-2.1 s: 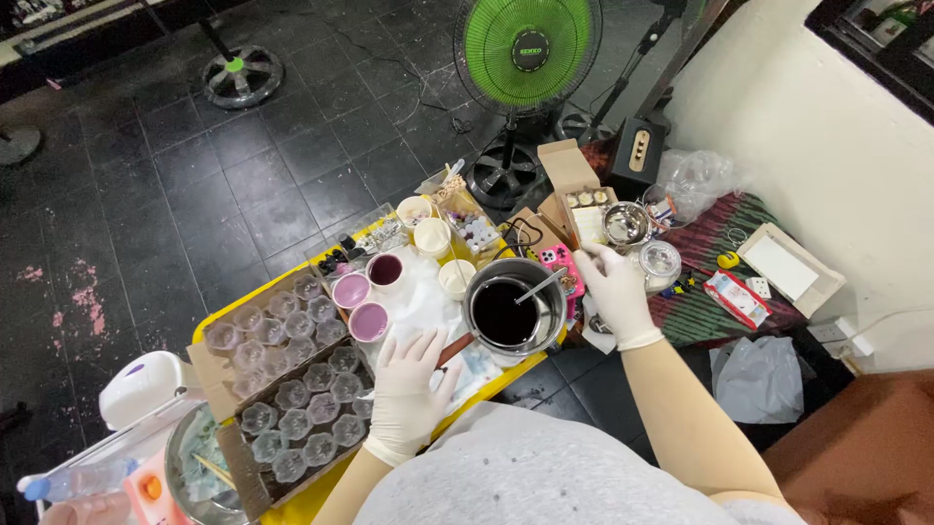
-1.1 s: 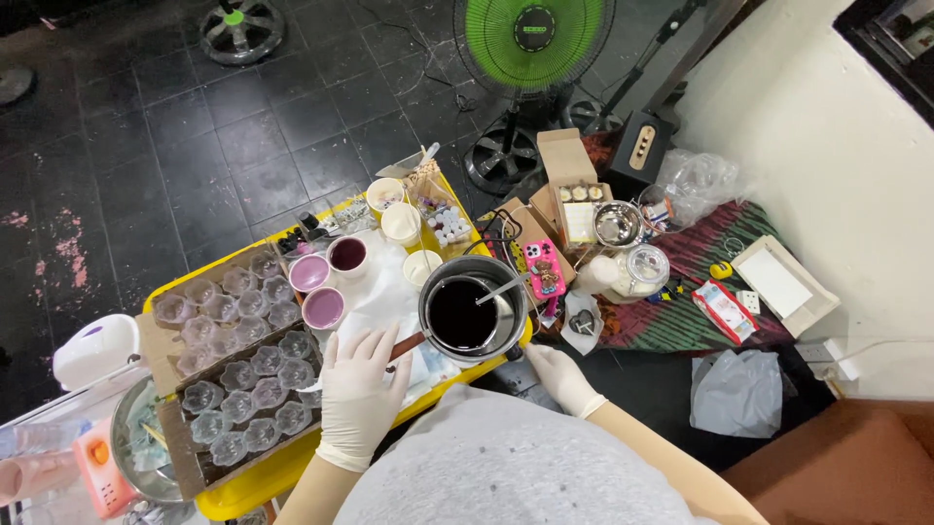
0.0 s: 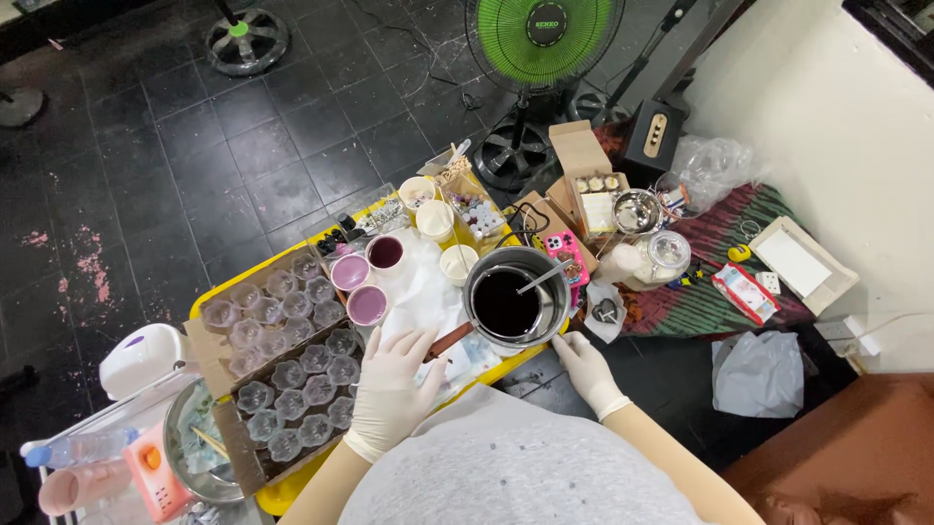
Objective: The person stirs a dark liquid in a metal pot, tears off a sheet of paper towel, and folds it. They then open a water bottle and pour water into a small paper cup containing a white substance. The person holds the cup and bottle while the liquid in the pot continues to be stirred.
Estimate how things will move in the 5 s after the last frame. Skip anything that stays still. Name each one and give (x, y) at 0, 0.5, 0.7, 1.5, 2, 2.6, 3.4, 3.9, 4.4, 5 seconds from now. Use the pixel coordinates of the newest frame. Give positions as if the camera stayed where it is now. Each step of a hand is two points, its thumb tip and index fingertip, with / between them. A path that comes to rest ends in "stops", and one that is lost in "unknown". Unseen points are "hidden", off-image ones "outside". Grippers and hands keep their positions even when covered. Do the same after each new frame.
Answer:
metal stirring spoon: (544, 277) (544, 277) (544, 277) (506, 299) (538, 306) (524, 290) (535, 310) (535, 302) (533, 300) (514, 285)
right hand: (555, 339)/(555, 348) (574, 331)/(568, 341) (625, 303)/(604, 299) (513, 290)/(508, 292) (550, 290)/(550, 296) (527, 293)/(522, 294) (541, 298)/(542, 306) (546, 285)/(543, 290) (539, 282)/(534, 284) (531, 288)/(525, 289)

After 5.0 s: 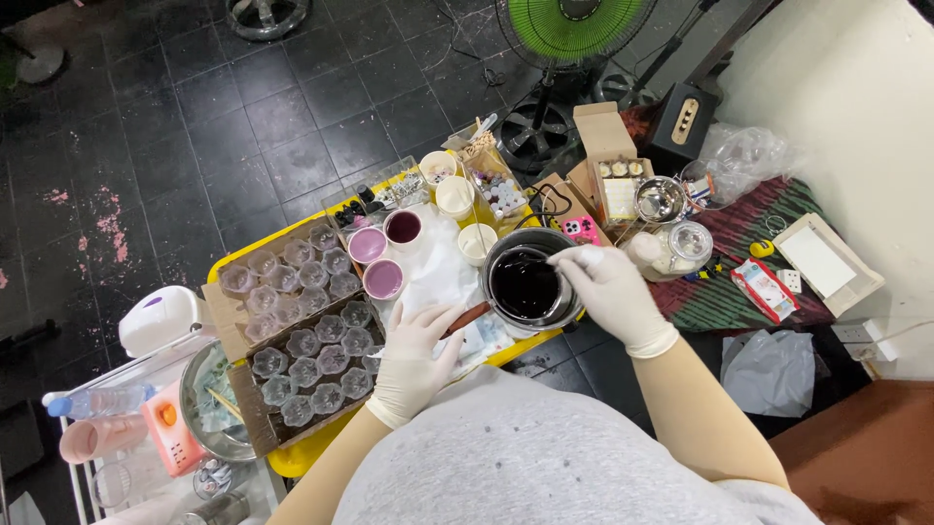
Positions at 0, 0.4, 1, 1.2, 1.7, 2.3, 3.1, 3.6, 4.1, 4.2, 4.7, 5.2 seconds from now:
metal stirring spoon: (541, 261) (542, 299) (548, 301) (532, 283) (559, 281) (564, 264) (563, 300) (556, 302) (531, 282) (542, 270) (536, 286) (566, 282)
white paper towel liner: (438, 271) (438, 271) (438, 271) (438, 271) (438, 271) (438, 271) (438, 271) (438, 271) (438, 271) (438, 271) (438, 271) (433, 302)
left hand: (461, 336)/(463, 309) (458, 337)/(469, 312) (461, 338)/(464, 310) (461, 338)/(463, 309) (461, 338)/(463, 309) (462, 340)/(462, 307) (463, 339)/(464, 307) (463, 339)/(465, 303) (464, 336)/(464, 305) (462, 336)/(464, 306) (461, 340)/(463, 312) (406, 336)/(403, 327)
right hand: (560, 263)/(553, 264) (557, 294)/(550, 298) (568, 292)/(561, 296) (565, 280)/(553, 284) (585, 272)/(570, 279) (593, 272)/(579, 272) (574, 300)/(568, 300) (557, 291)/(550, 287) (550, 287)/(542, 284) (563, 275)/(555, 274) (558, 286)/(546, 287) (586, 273)/(574, 268)

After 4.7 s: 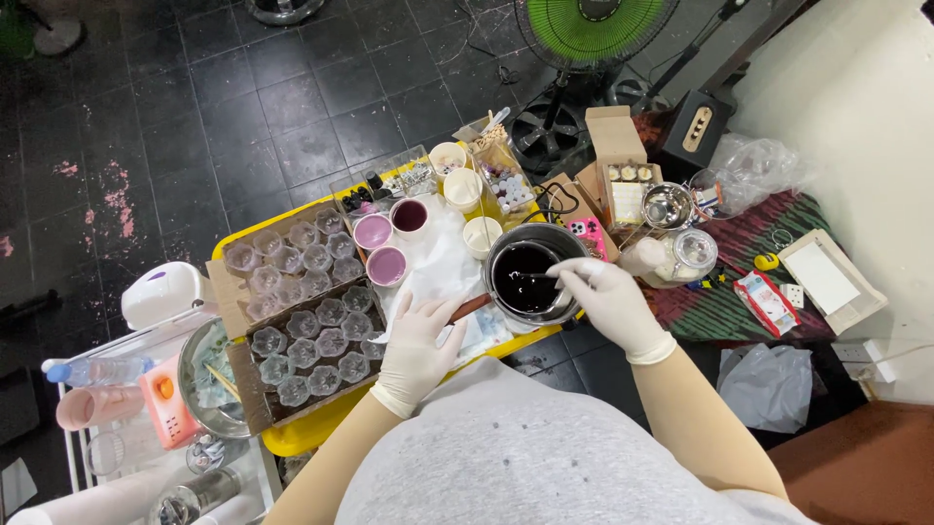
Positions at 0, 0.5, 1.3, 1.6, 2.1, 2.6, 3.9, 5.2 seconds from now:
metal stirring spoon: (540, 276) (570, 273) (585, 264) stops
white paper towel liner: (441, 268) (436, 288) (448, 281) (445, 276) (436, 286) stops
left hand: (463, 324)/(466, 296) (408, 319)/(405, 310) (455, 323)/(429, 300) (456, 315)/(444, 298) (485, 327)/(489, 317) (471, 337)/(473, 319) (435, 340)/(449, 333) (430, 302)/(436, 285)
right hand: (562, 276)/(550, 278) (591, 265)/(578, 260) (624, 267)/(623, 249) (651, 309)/(653, 305) (502, 360)/(501, 318) (491, 338)/(498, 311) (453, 319)/(457, 282) (453, 317)/(463, 283)

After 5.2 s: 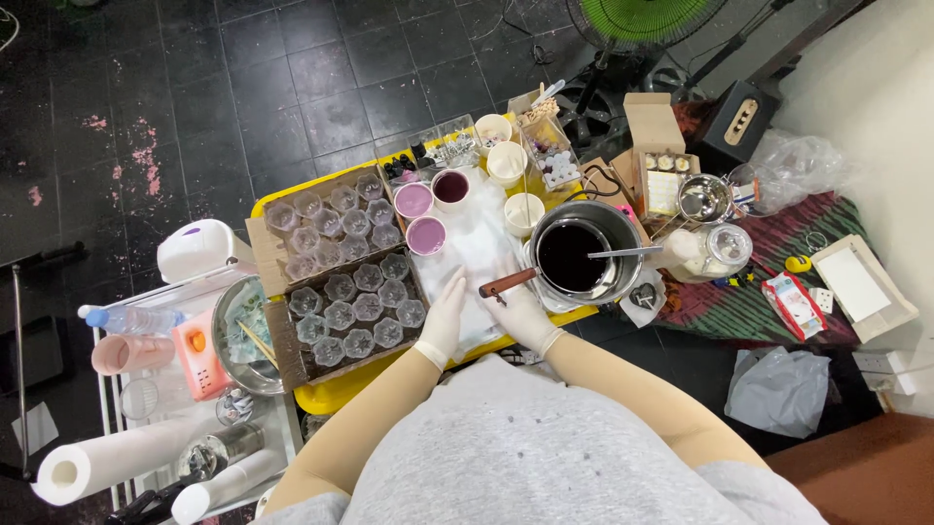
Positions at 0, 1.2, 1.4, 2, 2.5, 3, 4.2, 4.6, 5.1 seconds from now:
paper towel roll: (120, 456) (120, 456) (120, 456) (120, 456) (119, 461) (122, 445) (159, 413) (299, 378) (378, 341)
left hand: (459, 284)/(465, 267) (449, 239)/(477, 228) (437, 259)/(466, 244) (316, 407)/(329, 400) (114, 459)/(29, 470) (123, 432)/(78, 447) (61, 506)/(2, 494) (200, 401)/(206, 338) (316, 315)/(386, 303)
right hand: (480, 300)/(492, 267) (517, 340)/(517, 295) (518, 363)/(504, 314) (451, 372)/(427, 354) (339, 404)/(317, 387) (345, 387)/(331, 371) (233, 371)/(194, 338) (318, 360)/(309, 313) (404, 334)/(407, 303)

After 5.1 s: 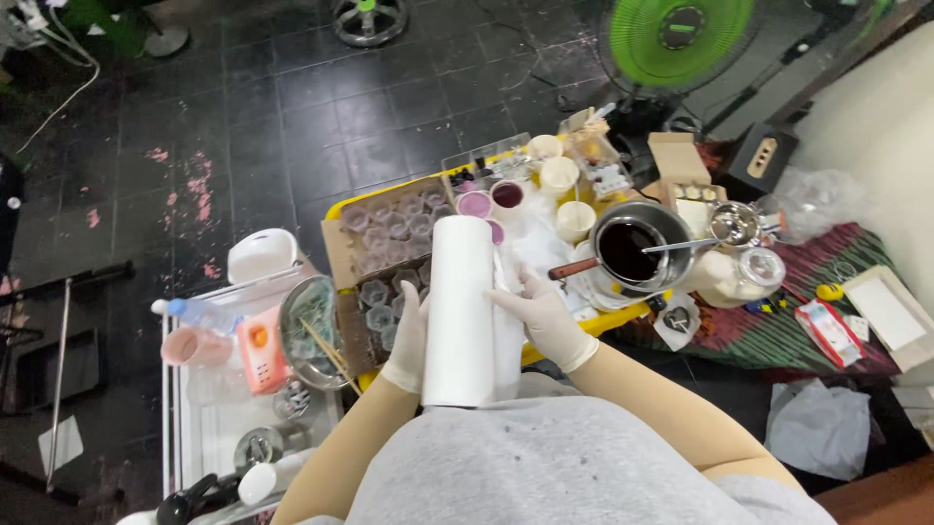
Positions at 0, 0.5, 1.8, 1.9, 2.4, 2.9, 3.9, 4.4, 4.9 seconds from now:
paper towel roll: (461, 311) (392, 308) (373, 334) (379, 335) (380, 339) (370, 331) (358, 332) (352, 330) (344, 327)
torn paper towel sheet: hidden (497, 272) (470, 255) (478, 253) (463, 259) (450, 260) (425, 288) (420, 297) (398, 263)
left hand: (413, 279)/(472, 275) (330, 295)/(400, 257) (321, 370)/(371, 251) (356, 375)/(383, 261) (372, 378)/(398, 284) (365, 365)/(399, 278) (297, 431)/(323, 364) (267, 438)/(295, 371) (258, 437)/(283, 375)
right hand: (496, 297)/(494, 273) (551, 247)/(545, 204) (404, 284)/(416, 272) (408, 285)/(423, 273) (410, 294)/(444, 278) (404, 294)/(447, 281) (412, 306)/(426, 300) (415, 316)/(413, 313) (408, 312)/(392, 282)

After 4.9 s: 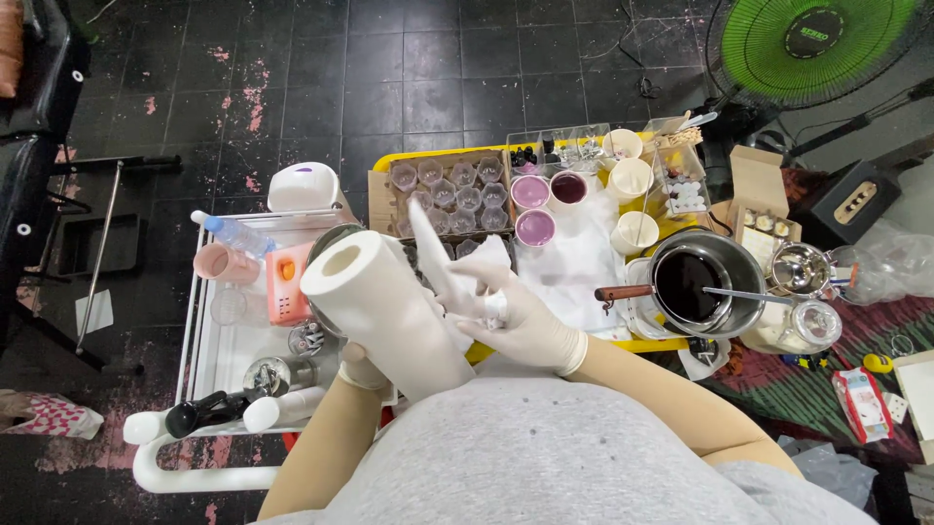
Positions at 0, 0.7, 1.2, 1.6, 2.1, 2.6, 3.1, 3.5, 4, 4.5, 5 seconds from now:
paper towel roll: (385, 314) (337, 304) (335, 292) (329, 284) (319, 279) (300, 287) (141, 318) (176, 333) (191, 346) (228, 350) (235, 356)
torn paper towel sheet: (460, 274) (475, 315) (502, 340) (532, 337) (568, 344) (602, 333) (526, 318) (494, 322) (498, 328) (503, 332) (487, 328)
left hand: (287, 414)/(319, 352) (288, 408)/(313, 353) (279, 367)/(303, 321) (289, 338)/(310, 299) (276, 270)/(303, 237) (253, 280)/(286, 240) (149, 344)/(123, 295) (187, 318)/(132, 342) (218, 331)/(159, 355) (247, 323)/(211, 353) (223, 346)/(221, 368)
right hand: (459, 327)/(450, 293) (513, 331)/(508, 329) (550, 350)/(551, 351) (577, 355)/(580, 354) (630, 356)/(629, 355) (671, 338)/(668, 340) (593, 295)/(592, 309) (553, 296)/(554, 310) (562, 300)/(559, 315) (561, 311)/(558, 325) (531, 306)/(529, 317)

